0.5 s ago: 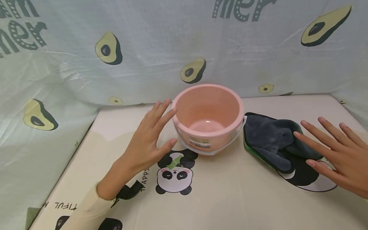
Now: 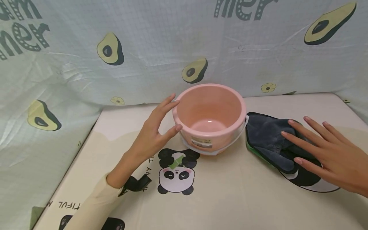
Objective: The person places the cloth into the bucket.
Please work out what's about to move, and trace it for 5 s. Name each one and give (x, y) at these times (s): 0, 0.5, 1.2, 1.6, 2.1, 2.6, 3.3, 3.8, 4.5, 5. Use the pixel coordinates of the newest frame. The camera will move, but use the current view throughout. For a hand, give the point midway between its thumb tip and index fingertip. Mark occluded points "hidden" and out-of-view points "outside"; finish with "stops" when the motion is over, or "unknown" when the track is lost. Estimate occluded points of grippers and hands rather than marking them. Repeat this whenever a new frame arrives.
dark gray and green cloth: (281, 142) (281, 142) (281, 142) (278, 142) (278, 141) (272, 142) (282, 124) (292, 107) (281, 95) (266, 94)
right hand: (284, 148) (280, 136) (269, 133) (260, 131) (255, 135) (256, 138) (274, 123) (284, 104) (273, 94) (257, 91)

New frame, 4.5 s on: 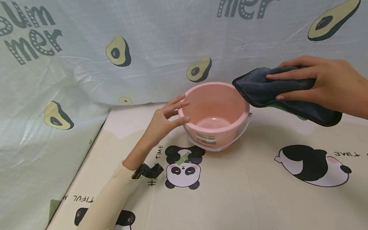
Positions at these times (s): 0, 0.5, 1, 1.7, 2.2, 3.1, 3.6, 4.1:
dark gray and green cloth: (284, 91) (269, 90) (246, 92) (226, 101) (217, 107) (217, 112) (211, 114) (211, 114)
right hand: (276, 91) (261, 88) (240, 93) (216, 106) (207, 112) (208, 111) (213, 106) (226, 104)

